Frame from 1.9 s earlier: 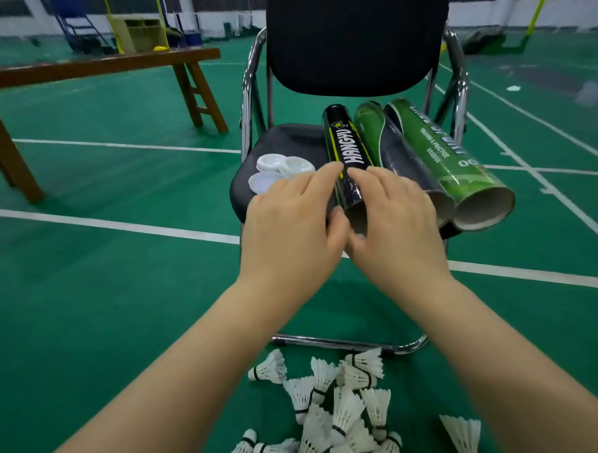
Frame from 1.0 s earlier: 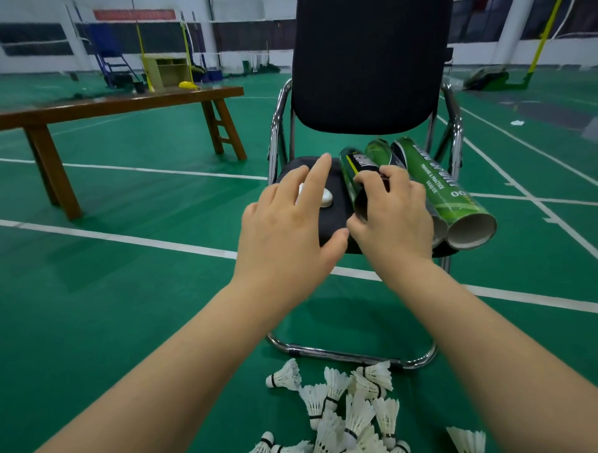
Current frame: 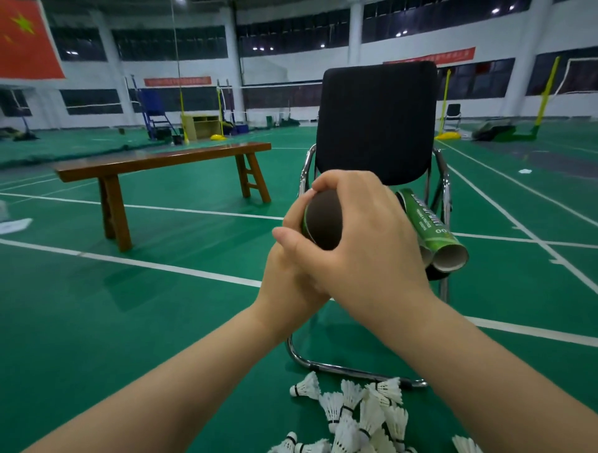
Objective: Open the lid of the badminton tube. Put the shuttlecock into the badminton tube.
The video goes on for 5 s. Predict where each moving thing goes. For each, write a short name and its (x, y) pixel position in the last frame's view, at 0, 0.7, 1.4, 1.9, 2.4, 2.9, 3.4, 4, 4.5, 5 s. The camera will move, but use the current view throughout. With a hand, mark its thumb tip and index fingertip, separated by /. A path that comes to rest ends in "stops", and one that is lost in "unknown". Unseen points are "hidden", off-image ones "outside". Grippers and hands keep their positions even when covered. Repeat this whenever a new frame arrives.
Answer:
black and green shuttlecock tube: (322, 219) (331, 294) (289, 356) (274, 360) (258, 358) (238, 366) (237, 360) (237, 348) (239, 349) (228, 357)
white feather shuttlecock: (285, 445) (285, 445) (285, 445) (285, 445) (285, 445) (284, 438) (283, 431) (308, 298) (292, 316) (266, 328)
left hand: (351, 252)/(325, 213) (349, 331)/(335, 269) (294, 381)/(295, 331) (279, 380)/(277, 336) (260, 380)/(255, 334) (257, 381)/(251, 340) (254, 377)/(248, 334) (260, 360)/(242, 320) (266, 355)/(250, 318) (264, 352)/(249, 317)
right hand: (275, 228)/(309, 186) (299, 304)/(327, 262) (270, 364)/(291, 333) (266, 362)/(275, 340) (282, 355)/(293, 339) outside/(254, 449) (297, 417)/(282, 407) (299, 297)/(293, 290) (284, 316)/(279, 305) (258, 330)/(262, 336)

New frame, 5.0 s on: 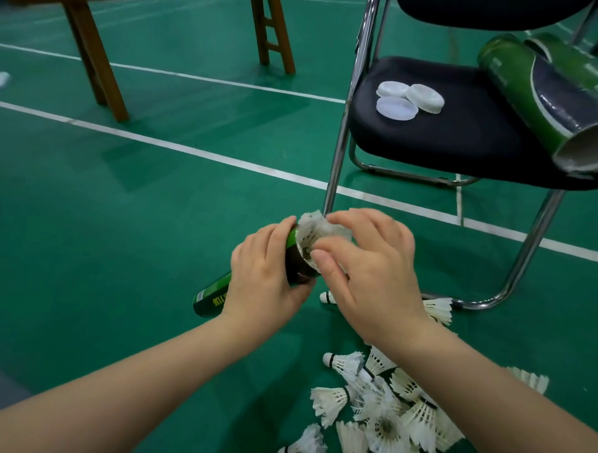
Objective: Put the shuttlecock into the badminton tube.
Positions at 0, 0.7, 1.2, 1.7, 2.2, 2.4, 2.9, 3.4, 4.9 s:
black and green shuttlecock tube: (262, 276) (246, 271) (236, 276) (256, 296) (253, 293) (252, 293) (265, 320) (279, 320) (255, 268)
white feather shuttlecock: (345, 364) (345, 364) (345, 364) (336, 362) (346, 318) (372, 279) (359, 304) hidden hidden
white feather shuttlecock: (327, 297) (327, 297) (327, 297) (327, 297) (327, 297) (327, 297) hidden hidden (335, 281)
left hand: (315, 271)/(292, 219) (298, 280)/(290, 228) (286, 292)/(281, 238) (299, 306)/(289, 256) (301, 309)/(297, 260) (306, 310)/(307, 258) (330, 334)/(330, 270) (331, 338)/(330, 276) (305, 270)/(292, 225)
right hand: (315, 244)/(315, 250) (301, 283)/(307, 289) (342, 279)/(336, 275) (340, 371)/(337, 341) (340, 327)/(340, 303) (370, 294)/(370, 264) (339, 323)/(359, 254) (320, 334)/(311, 335) (351, 275)/(348, 289)

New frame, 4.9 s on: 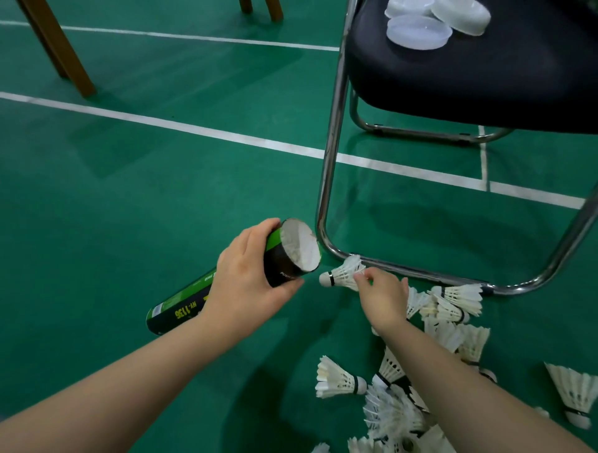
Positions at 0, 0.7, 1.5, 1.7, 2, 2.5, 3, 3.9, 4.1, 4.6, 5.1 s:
black and green shuttlecock tube: (234, 283) (259, 325) (246, 335) (250, 325) (270, 326) (266, 311) (255, 316) (256, 323) (267, 314) (276, 308) (273, 312)
white feather shuttlecock: (343, 275) (363, 286) hidden hidden hidden hidden hidden hidden hidden hidden hidden
white feather shuttlecock: (383, 319) (383, 319) (383, 319) (383, 319) (383, 319) (384, 295) (358, 284) hidden hidden hidden hidden
white feather shuttlecock: (416, 301) (416, 301) (416, 301) (416, 301) (416, 301) (416, 301) (416, 301) (416, 301) (416, 301) (401, 306) (397, 296)
left hand: (301, 279)/(280, 220) (348, 328)/(330, 253) (339, 342)/(331, 269) (335, 330)/(322, 260) (353, 340)/(336, 269) (342, 317)/(327, 257) (336, 312)/(321, 254) (344, 326)/(328, 260) (356, 314)/(340, 251) (362, 313)/(349, 251) (360, 313)/(348, 250)
right hand: (362, 267)/(359, 285) (371, 321)/(358, 319) (370, 300)/(373, 283) (385, 287)/(396, 260) (380, 314)/(391, 283) (384, 279)/(388, 287) (353, 282)/(353, 291) (405, 246)/(397, 250) (412, 284)/(422, 264) (398, 299)/(400, 298) (378, 304)/(397, 273)

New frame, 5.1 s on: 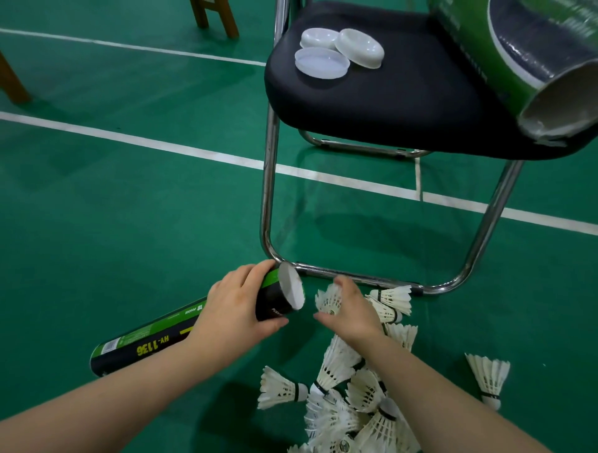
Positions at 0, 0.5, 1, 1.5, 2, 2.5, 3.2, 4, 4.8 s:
black and green shuttlecock tube: (198, 324) (197, 333) (182, 357) (177, 375) (137, 352) (139, 386) (189, 402) (206, 389) (210, 387)
white feather shuttlecock: (329, 301) (301, 289) (258, 316) hidden hidden hidden hidden hidden hidden
white feather shuttlecock: outside outside outside outside outside outside outside (373, 337) (307, 327)
left hand: (287, 319)/(275, 259) (290, 321)/(269, 261) (271, 351)/(246, 270) (257, 393)/(252, 301) (222, 350)/(213, 279) (222, 383)/(214, 308) (277, 428)/(277, 345) (293, 396)/(290, 321) (296, 386)/(283, 303)
right hand: (314, 310)/(332, 279) (274, 293)/(302, 247) (247, 376)/(247, 324) (203, 434)/(217, 401) (270, 302)/(267, 306) (279, 360)/(280, 356) outside/(308, 410) (377, 351)/(373, 329) (289, 409)/(288, 377)

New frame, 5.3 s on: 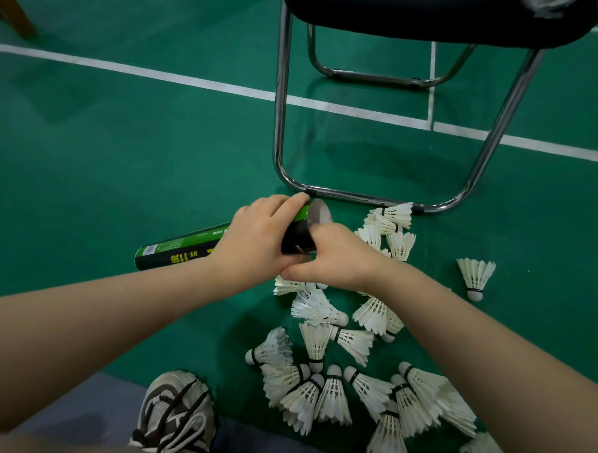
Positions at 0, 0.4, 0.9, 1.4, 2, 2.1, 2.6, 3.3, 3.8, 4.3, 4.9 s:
black and green shuttlecock tube: (234, 242) (203, 261) (202, 263) (190, 261) (212, 252) (211, 252) (203, 256) (212, 256) (221, 252) stops
white feather shuttlecock: (310, 299) (310, 299) (310, 299) (286, 268) (251, 200) (250, 199) (231, 204) hidden hidden hidden hidden
white feather shuttlecock: (324, 311) (324, 311) (324, 311) (324, 311) (324, 311) (324, 311) (324, 311) (324, 311) (324, 311) (323, 300) (322, 288)
left hand: (310, 252)/(302, 198) (275, 262)/(269, 209) (269, 266)/(264, 214) (261, 262)/(252, 211) (279, 248)/(264, 194) (275, 247)/(262, 193) (272, 256)/(260, 204) (278, 262)/(274, 208) (287, 260)/(281, 211) stops
right hand: (282, 268)/(286, 256) (304, 248)/(311, 218) (285, 317)/(293, 264) (299, 280)/(301, 243) (267, 228)/(281, 181) (262, 234)/(286, 170) (247, 260)/(252, 255) (317, 211)/(309, 210) (298, 317)/(312, 280) (308, 314)/(311, 265) (322, 285)/(315, 273)

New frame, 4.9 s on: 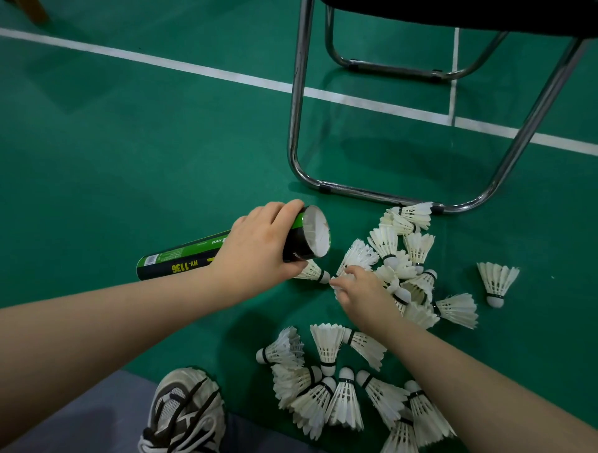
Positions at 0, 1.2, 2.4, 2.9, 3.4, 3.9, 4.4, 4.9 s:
black and green shuttlecock tube: (235, 251) (233, 249) (243, 238) (255, 231) (253, 231) (250, 237) (249, 236) (248, 241)
white feather shuttlecock: (340, 291) (304, 221) hidden hidden hidden hidden hidden hidden
white feather shuttlecock: (355, 259) (355, 259) (355, 259) (355, 259) (363, 247) (411, 191) (345, 192) hidden
left hand: (303, 261)/(298, 207) (310, 247)/(295, 192) (319, 242)/(305, 178) (328, 241)/(316, 179) (327, 238)/(314, 175) (326, 242)/(313, 179) (328, 237)/(315, 183) (324, 246)/(316, 194)
right hand: (337, 286)/(329, 273) (293, 231)/(317, 173) (379, 223)/(380, 219) (368, 246)/(367, 245) (376, 227)/(373, 235) (411, 187)/(406, 194) (317, 222)/(317, 236) (289, 234)/(291, 249)

